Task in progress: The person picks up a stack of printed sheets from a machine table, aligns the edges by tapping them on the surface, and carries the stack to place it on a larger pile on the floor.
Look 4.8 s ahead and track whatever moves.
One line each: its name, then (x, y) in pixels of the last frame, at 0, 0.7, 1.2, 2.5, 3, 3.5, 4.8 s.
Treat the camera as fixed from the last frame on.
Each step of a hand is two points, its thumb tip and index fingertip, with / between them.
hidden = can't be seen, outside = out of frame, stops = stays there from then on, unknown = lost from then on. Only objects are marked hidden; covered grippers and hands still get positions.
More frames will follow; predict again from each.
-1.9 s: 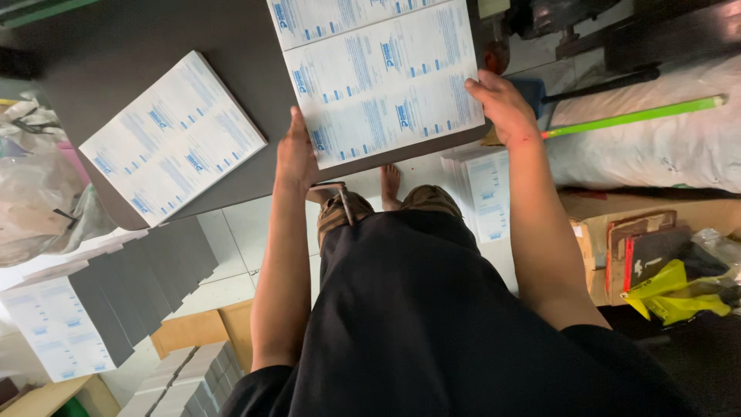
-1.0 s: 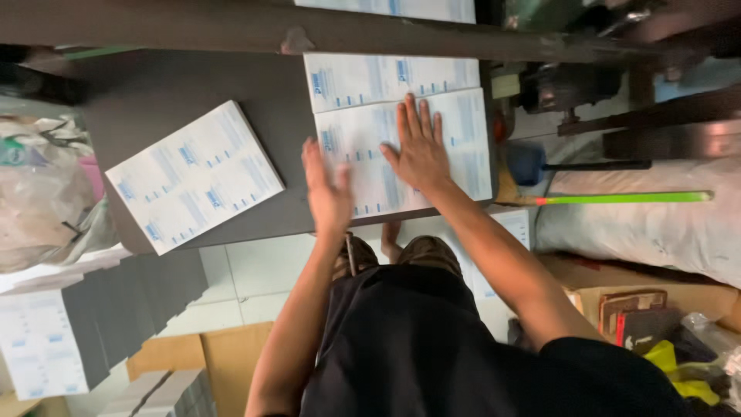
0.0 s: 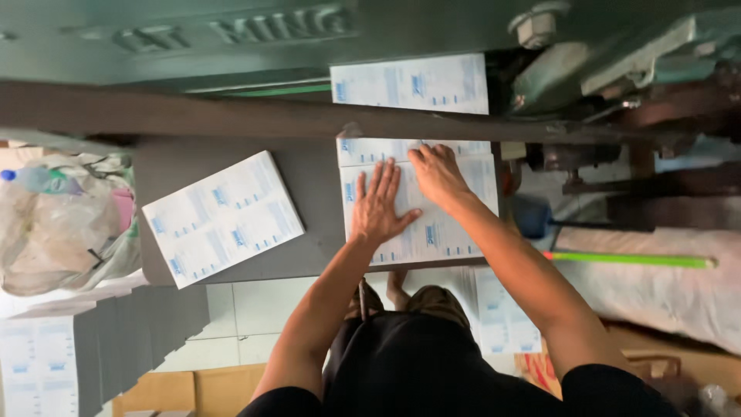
stack of blue-printed white sheets: (419, 211) (419, 211) (419, 211) (419, 211) (419, 207) (445, 220) (442, 211)
thin bunch of printed sheets: hidden (391, 261) (258, 245) (208, 217) hidden hidden hidden
left hand: (423, 219)/(399, 175) (339, 272)/(339, 259) (222, 320)/(225, 307) (288, 253)/(286, 241) (357, 261)/(346, 241) (397, 273)/(383, 262) (377, 274)/(341, 231)
right hand: (414, 176)/(406, 159) (436, 242)/(437, 215) (393, 203)/(409, 167) (443, 195)/(459, 179) (478, 230)/(488, 223) (509, 232)/(516, 225) (489, 248)/(514, 226)

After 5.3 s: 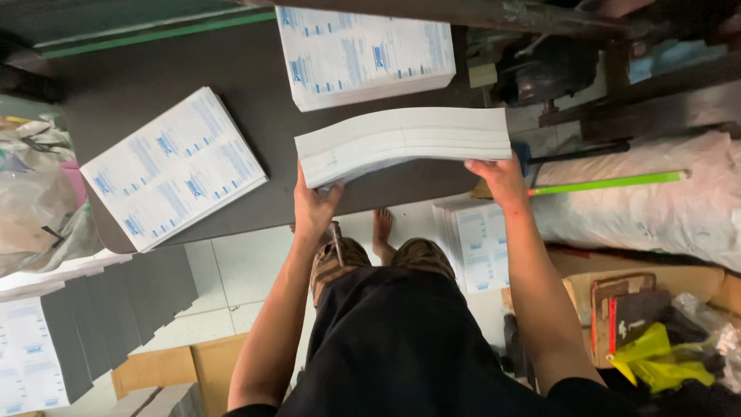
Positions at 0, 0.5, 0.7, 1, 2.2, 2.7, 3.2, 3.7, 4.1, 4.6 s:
stack of blue-printed white sheets: (403, 138) (399, 147) (404, 131) (407, 149) (415, 144) (419, 137) (349, 221) (183, 341) outside (14, 362)
left hand: (341, 192)/(303, 151) (333, 190)/(300, 152) (339, 187)/(304, 148) (334, 209)/(294, 159) (330, 191)/(321, 147) (335, 192)/(322, 140) (272, 280)/(274, 250) outside/(171, 403) outside outside/(22, 414)
right hand: (459, 171)/(481, 139) (460, 163)/(472, 151) (463, 164)/(476, 150) (467, 176)/(475, 156) (474, 172)/(479, 139) (472, 165)/(486, 138) (440, 200)/(428, 174) (194, 277)/(197, 266) outside outside

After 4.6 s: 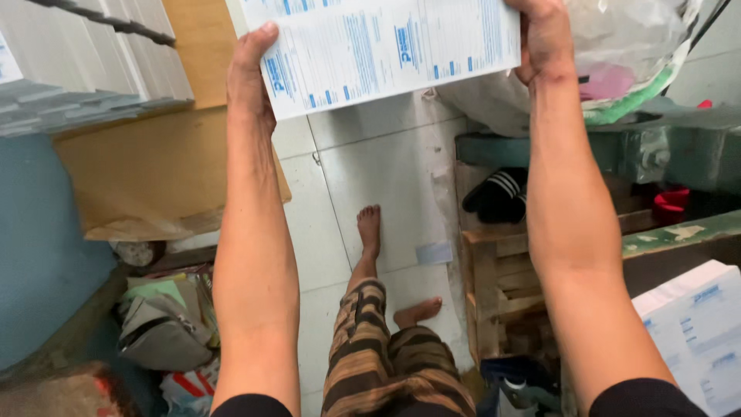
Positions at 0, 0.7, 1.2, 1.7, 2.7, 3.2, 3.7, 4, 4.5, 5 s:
stack of blue-printed white sheets: (391, 46) (374, 11) outside stops
stack of blue-printed white sheets: (698, 336) (698, 336) (698, 336) (677, 356) (594, 379) (652, 404) outside outside outside outside
left hand: (277, 43)/(280, 50) (273, 38)/(289, 33) (383, 232)/(360, 206) (676, 368)/(644, 301) (590, 369)/(569, 327) outside/(649, 389) outside/(684, 403) outside/(709, 395) outside/(689, 413) outside/(687, 410)
right hand: (502, 6)/outside (563, 5)/outside outside outside outside outside outside outside outside outside

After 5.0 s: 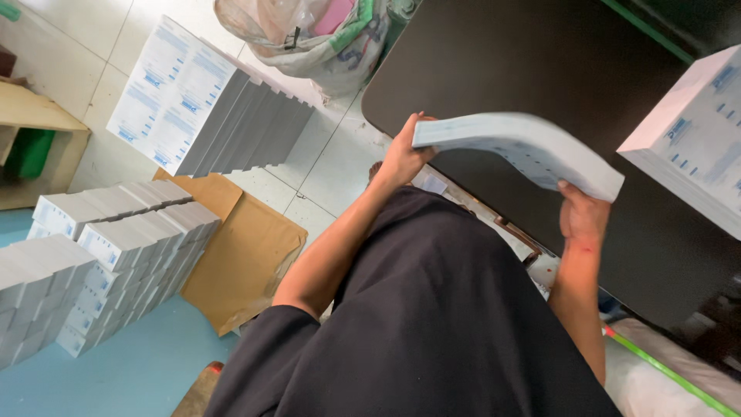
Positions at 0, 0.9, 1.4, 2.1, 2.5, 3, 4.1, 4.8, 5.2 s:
stack of blue-printed white sheets: (521, 145) (509, 155) (532, 205) (628, 240) (630, 236) (627, 247) stops
left hand: (434, 156)/(435, 129) (439, 151)/(434, 144) (487, 182)/(476, 173) (584, 212)/(576, 207) (594, 203)/(580, 197) (475, 236)/(465, 219) (470, 375)/(465, 370) (455, 366)/(450, 361) (460, 373)/(449, 362)
right hand: (561, 189)/(589, 158) (563, 204)/(575, 184) (572, 241)/(589, 241) (692, 291)/(708, 294) (656, 283)/(644, 306) (576, 362)/(576, 366) (547, 379)/(534, 374) (548, 374)/(540, 372) (562, 375)/(549, 367)

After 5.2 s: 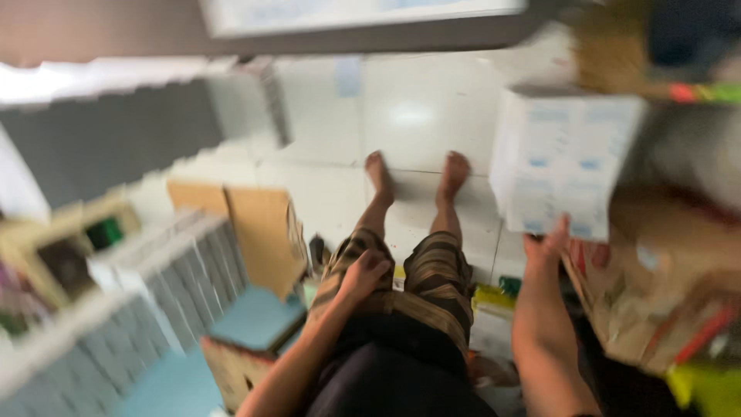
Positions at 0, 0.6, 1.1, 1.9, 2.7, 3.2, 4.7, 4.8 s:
thick stack of blue-printed white sheets: (570, 166) (607, 132) (309, 177) (165, 70) outside outside outside outside
left hand: (390, 267)/(384, 259) (353, 258)/(357, 251) (227, 287)/(261, 266) (43, 225)/(83, 204) (48, 90)/(68, 68) outside/(10, 13) (16, 47)/outside (21, 27)/outside
right hand: (568, 206)/(555, 202) (537, 199)/(582, 185) (230, 295)/(239, 260) (36, 149)/(51, 114) outside outside outside outside

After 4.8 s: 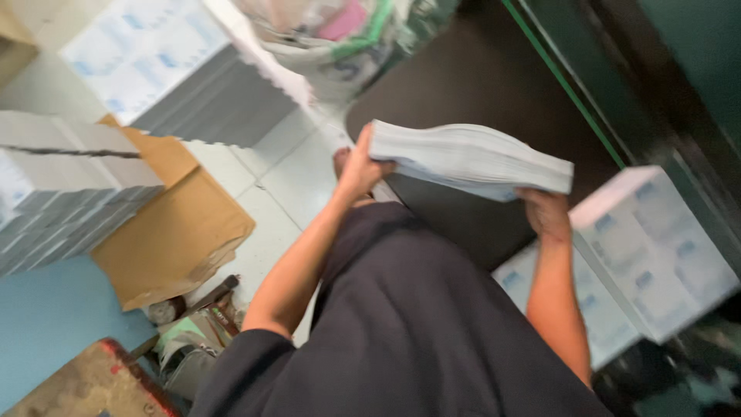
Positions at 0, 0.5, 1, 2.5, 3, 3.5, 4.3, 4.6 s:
thick stack of blue-printed white sheets: (470, 160) (466, 137) (462, 185) (473, 189) (476, 169) (470, 176) (449, 162) (446, 159)
left hand: (401, 174)/(390, 127) (409, 142)/(399, 132) (418, 161)/(413, 135) (398, 199)/(383, 146) (398, 180)/(391, 134) (395, 190)/(396, 138) (408, 143)/(406, 117) (413, 148)/(401, 125)
right hand: (509, 200)/(532, 161) (514, 164)/(522, 153) (509, 195)/(513, 192) (528, 245)/(562, 217) (512, 214)/(536, 175) (504, 212)/(541, 185) (491, 171)/(496, 181) (490, 175)/(493, 179)

